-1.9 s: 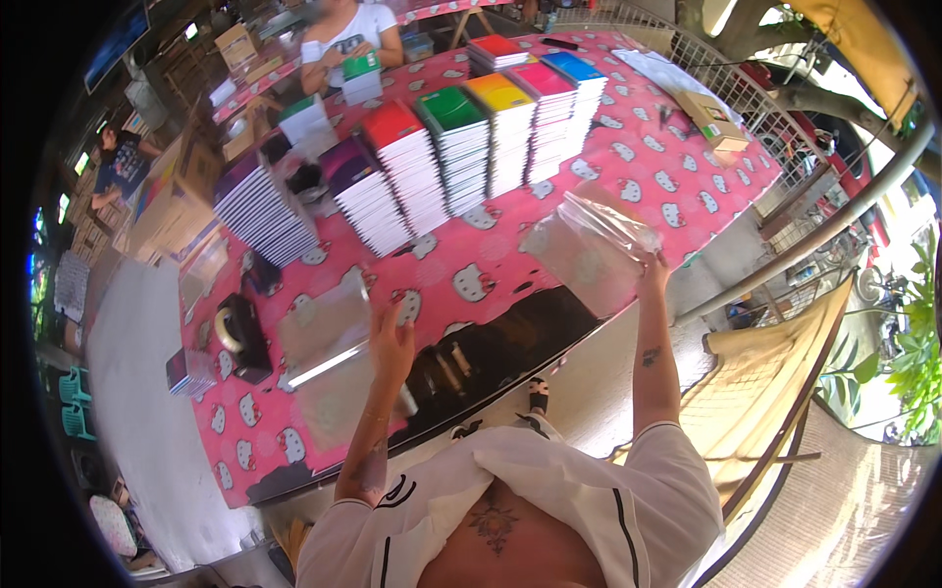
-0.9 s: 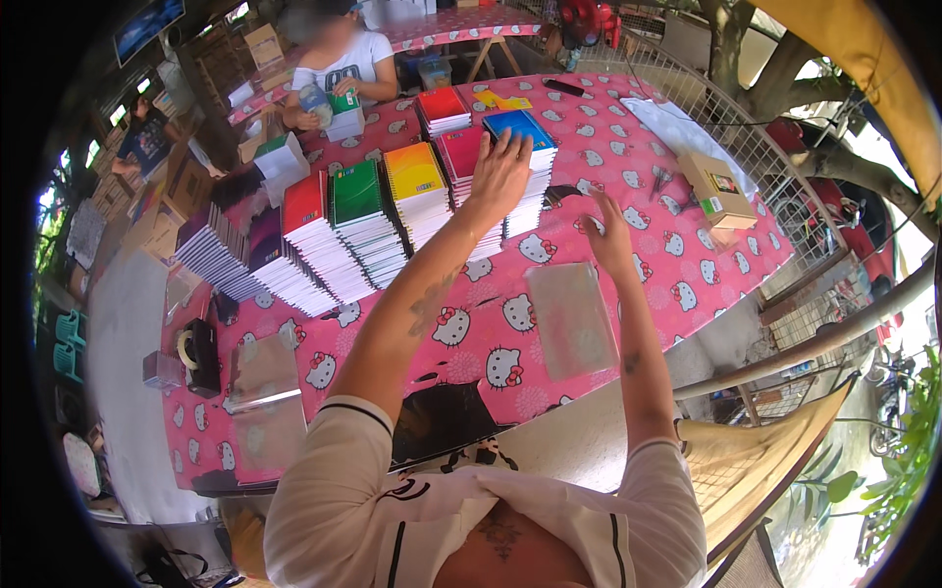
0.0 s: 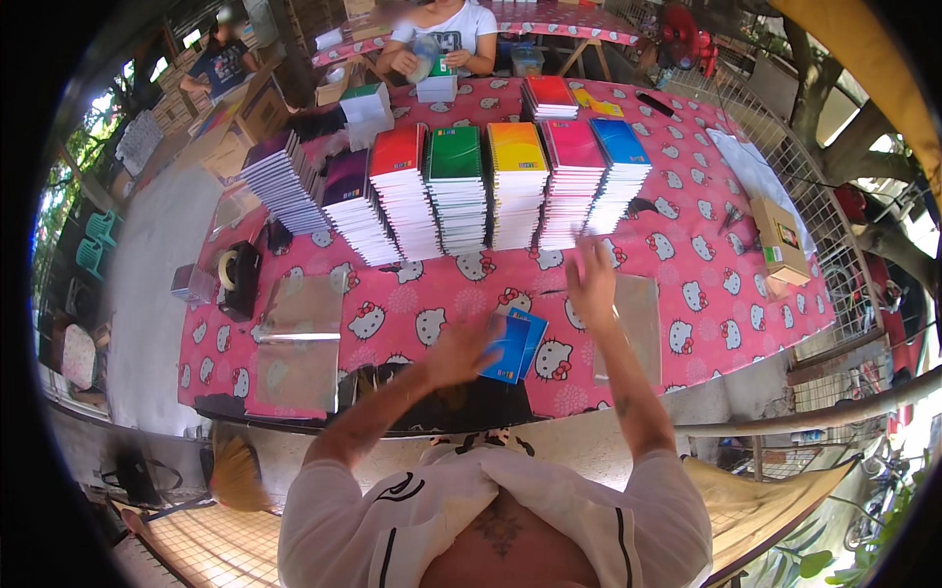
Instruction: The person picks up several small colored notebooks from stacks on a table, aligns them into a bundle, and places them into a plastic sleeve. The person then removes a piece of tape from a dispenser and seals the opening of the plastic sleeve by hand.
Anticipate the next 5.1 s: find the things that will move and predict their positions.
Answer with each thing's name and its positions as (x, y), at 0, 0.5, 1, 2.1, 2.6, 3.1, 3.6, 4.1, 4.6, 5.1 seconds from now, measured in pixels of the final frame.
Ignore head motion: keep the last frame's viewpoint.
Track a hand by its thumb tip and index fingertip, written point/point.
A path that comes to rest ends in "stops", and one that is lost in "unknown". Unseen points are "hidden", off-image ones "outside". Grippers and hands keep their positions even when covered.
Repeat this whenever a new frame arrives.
blue notebook: (508, 348) (526, 361) (526, 361) (526, 361) (526, 361) (526, 361) (526, 361) hidden hidden hidden
pink notebook: (573, 144) (524, 321) hidden hidden hidden hidden hidden hidden hidden hidden
yellow notebook: (517, 147) (526, 189) (502, 345) hidden hidden hidden hidden hidden hidden hidden
green notebook: (455, 153) (455, 153) (446, 147) (527, 357) hidden hidden hidden hidden hidden hidden
red notebook: (397, 150) (397, 150) (393, 144) (496, 353) hidden hidden hidden hidden hidden hidden
yellow notebook: hidden (517, 146) (517, 146) (520, 281) (519, 335) (519, 335) (519, 335) (519, 335) (519, 335) hidden
green notebook: hidden hidden hidden (457, 234) (495, 353) (495, 353) (495, 353) (495, 353) (495, 353) hidden
purple notebook: (346, 175) (346, 175) (346, 175) (346, 175) (346, 175) (331, 178) (297, 263) (374, 291) (442, 307) (474, 345)
red notebook: hidden hidden hidden (401, 150) (401, 150) (401, 150) (401, 150) (403, 148) (499, 350) (488, 344)
left hand: (491, 350)/(501, 328) (474, 234)/(494, 209) (393, 178)/(389, 140) (446, 299)/(457, 278) (400, 181)/(383, 140) (303, 197)/(299, 181) (265, 269)/(270, 262) (339, 289)/(342, 277) (453, 368)/(456, 342) (462, 349)/(464, 330)
right hand: (571, 259)/(574, 230) (538, 357)/(532, 346) (462, 195)/(452, 161) (530, 329)/(518, 313) (566, 185)/(577, 140) (569, 186)/(580, 148) (582, 182)/(583, 157) (418, 173)/(407, 159) (513, 379)/(515, 369) (485, 330)/(495, 325)

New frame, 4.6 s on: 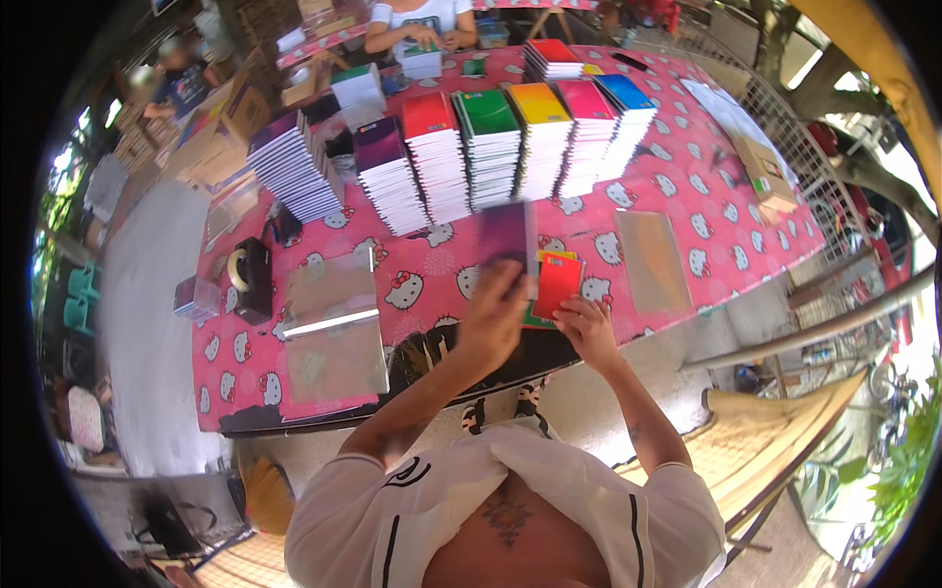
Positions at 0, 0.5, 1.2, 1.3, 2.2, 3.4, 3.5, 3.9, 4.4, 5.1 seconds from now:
purple notebook: (508, 247) (521, 294) hidden hidden hidden hidden hidden hidden hidden hidden
bundle of small colored notebooks: hidden (528, 292) (496, 333) (495, 332) (515, 332) (484, 339) (440, 343) (329, 321) (333, 316) (332, 313)
left hand: (524, 307)/(525, 280) (508, 301)/(504, 284) (495, 357)/(482, 299) (496, 358)/(479, 300) (525, 357)/(508, 297) (493, 360)/(473, 309) (438, 344)/(408, 312) (316, 306)/(323, 316) (297, 302)/(316, 314) (314, 365)/(314, 361)
right hand: (567, 319)/(567, 308) (533, 276)/(536, 273) (493, 349)/(528, 293) (487, 352)/(520, 295) (491, 348)/(511, 305) (480, 363)/(488, 311) (457, 359)/(461, 303) (386, 332)/(377, 294) (368, 299)/(371, 304) (378, 357)/(376, 349)

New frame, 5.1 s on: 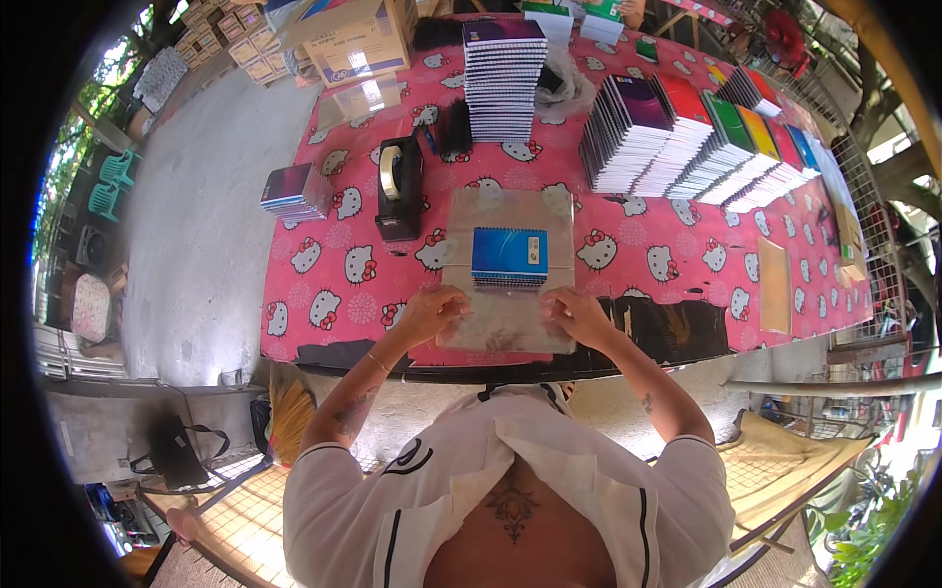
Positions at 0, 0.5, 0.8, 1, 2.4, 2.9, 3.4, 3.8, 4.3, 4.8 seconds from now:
clear plastic wrapping sheet: (508, 275) (503, 259) (509, 248) (510, 246) (504, 264) (505, 255) (507, 254) (515, 256) (509, 260) (529, 257)
left hand: (459, 308)/(462, 302) (458, 240)/(456, 239) (509, 199)/(506, 196) (507, 207)/(506, 205) (513, 269)/(514, 246) (393, 225)/(381, 218) (380, 237)/(379, 238) (513, 254)/(500, 259) (509, 281)/(498, 261) (442, 235)/(432, 219)
right hand: (549, 314)/(547, 304) (494, 308)/(495, 274) (492, 304)/(493, 270) (492, 303)/(493, 270) (517, 280)/(519, 243) (528, 282)/(527, 256) (531, 283)/(530, 261) (525, 285)/(524, 264) (513, 251)/(510, 228) (548, 236)/(541, 210)

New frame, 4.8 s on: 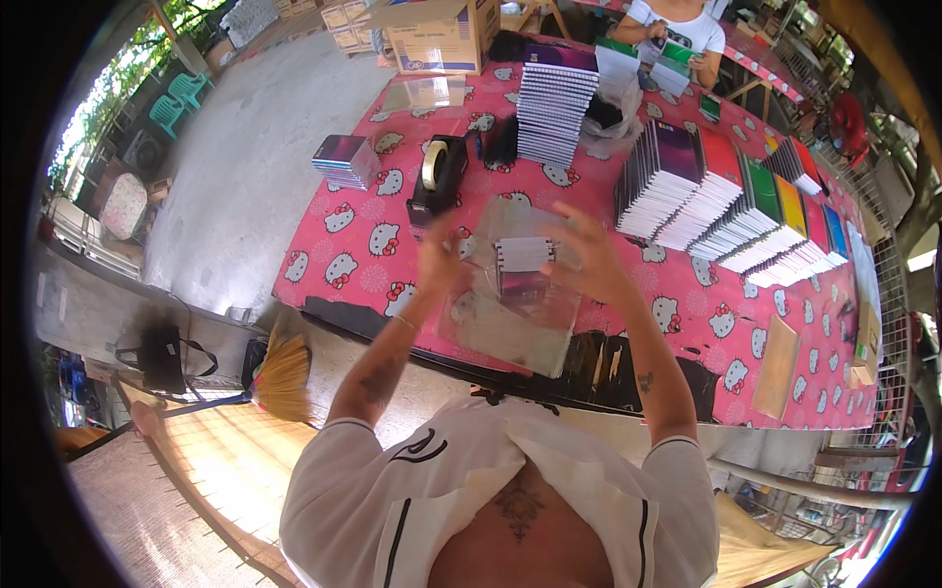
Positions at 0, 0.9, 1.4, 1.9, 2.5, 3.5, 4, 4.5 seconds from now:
bundle of small colored notebooks: (524, 268) (496, 270) (517, 276) (518, 271) (516, 273) (499, 271) (516, 271) (514, 269)
clear plastic wrapping sheet: (524, 268) (490, 262) (516, 263) (519, 258) (520, 266) (501, 266) (517, 267) (515, 264)
left hand: (459, 233)/(454, 217) (487, 247)/(500, 234) (522, 238)/(527, 237) (520, 250)/(522, 240) (511, 279)/(510, 221) (392, 203)/(380, 195) (398, 211)/(396, 211) (399, 220)/(403, 224)
right hand: (550, 255)/(551, 229) (496, 270)/(500, 246) (531, 293)/(528, 264) (529, 235)/(530, 218) (532, 253)/(529, 231) (512, 252)/(524, 232) (532, 254)/(532, 232) (526, 251)/(533, 228)

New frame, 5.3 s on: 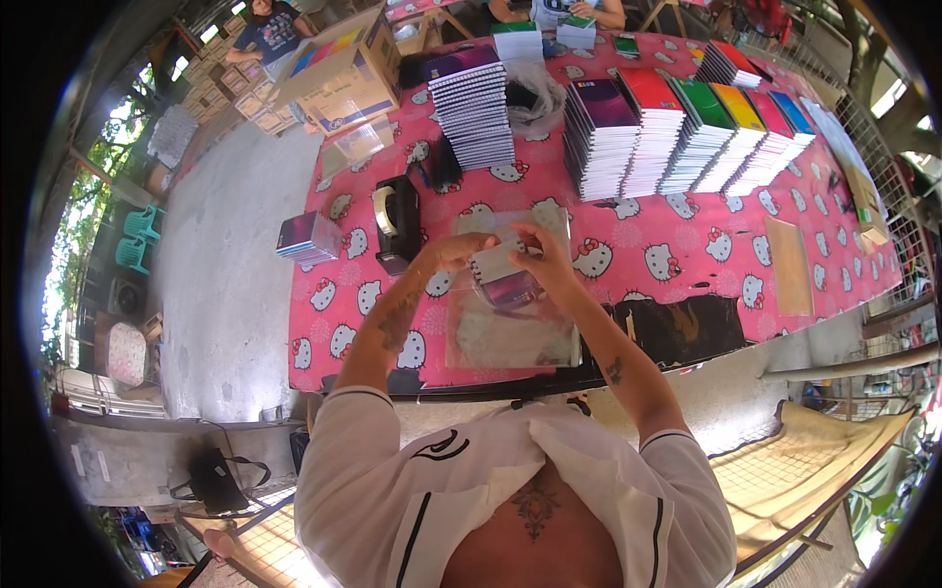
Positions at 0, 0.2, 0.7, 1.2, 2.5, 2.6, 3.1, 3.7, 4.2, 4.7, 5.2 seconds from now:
bundle of small colored notebooks: (505, 275) (515, 277) (510, 281) (497, 298) (501, 293) (509, 291) (505, 301) (511, 308) (514, 295) stops
clear plastic wrapping sheet: (505, 269) (515, 271) (509, 275) (495, 294) (497, 289) (507, 286) (504, 294) (511, 303) (514, 289) stops
left hand: (498, 244)/(500, 246) (517, 252)/(499, 225) (495, 316)/(470, 285) (376, 251)/(374, 247) (469, 281)/(476, 272) (477, 278)/(481, 270) (517, 255)/(500, 210) (498, 305)/(502, 281) (509, 277)/(497, 250) (387, 244)/(387, 244) (508, 273)/(500, 259)
right hand: (509, 254)/(514, 227) (537, 243)/(539, 229) (525, 290)/(523, 264) (503, 285)/(498, 257) (511, 294)/(522, 248) (543, 301)/(561, 252) (516, 311)/(510, 282) (519, 302)/(506, 272) (519, 282)/(519, 255) (519, 275)/(523, 254) (521, 276)/(526, 253)

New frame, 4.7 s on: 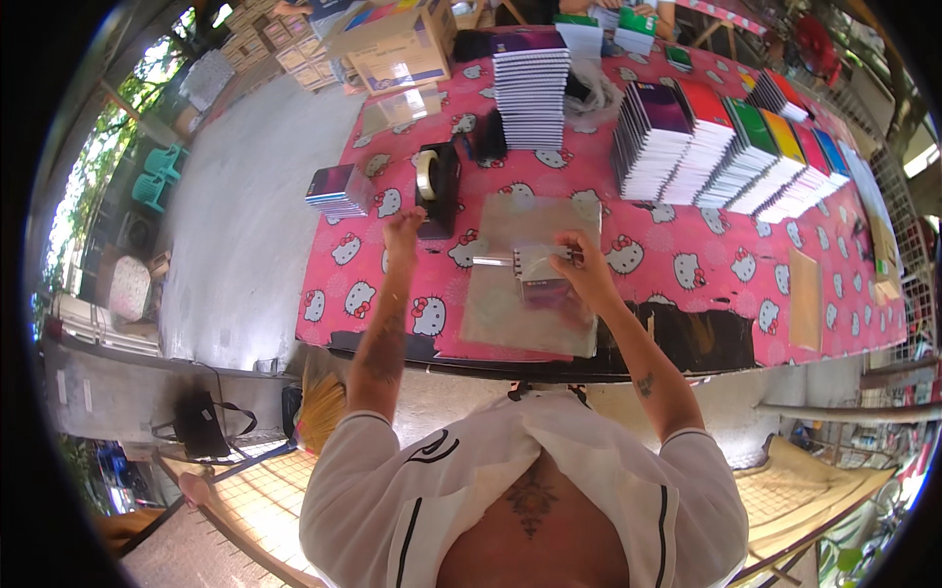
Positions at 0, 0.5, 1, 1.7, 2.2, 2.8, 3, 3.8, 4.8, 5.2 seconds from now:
bundle of small colored notebooks: (543, 273) (545, 279) (527, 273) (321, 179) (366, 171) stops
clear plastic wrapping sheet: (543, 269) (545, 274) (527, 270) (321, 179) (366, 171) stops
blue notebook: (832, 154) (832, 154) (832, 154) (832, 154) (832, 154) (841, 187) (746, 298) (731, 326) hidden hidden
pink notebook: (810, 147) (810, 147) (810, 147) (810, 147) (810, 147) (823, 158) (778, 246) (772, 277) stops
yellow notebook: (783, 137) (783, 137) (783, 137) (783, 137) (783, 137) (783, 137) (783, 137) (734, 307) (765, 295) (765, 295)
green notebook: (752, 126) (752, 126) (752, 126) (752, 126) (752, 126) (752, 126) (752, 126) (772, 293) (745, 320) (749, 303)
pink notebook: hidden hidden hidden hidden hidden hidden (816, 149) (816, 149) (816, 149) (812, 187)
left hand: (421, 210)/(421, 210) (543, 255)/(536, 240) (523, 302)/(519, 273) (314, 172)/(324, 197) (481, 117)/(465, 98) (806, 162)/(816, 154) (751, 282)/(765, 270) (760, 242)/(772, 231) (741, 286)/(723, 286) (680, 127)/(689, 104)
right hand: (552, 260)/(558, 240) (553, 261)/(561, 239) (508, 297)/(519, 250) (513, 355)/(506, 327) (715, 260)/(736, 228) (848, 217)/(852, 206) (762, 279)/(759, 272) (746, 305)/(739, 299) (775, 224)/(786, 201) (797, 217)/(796, 201)

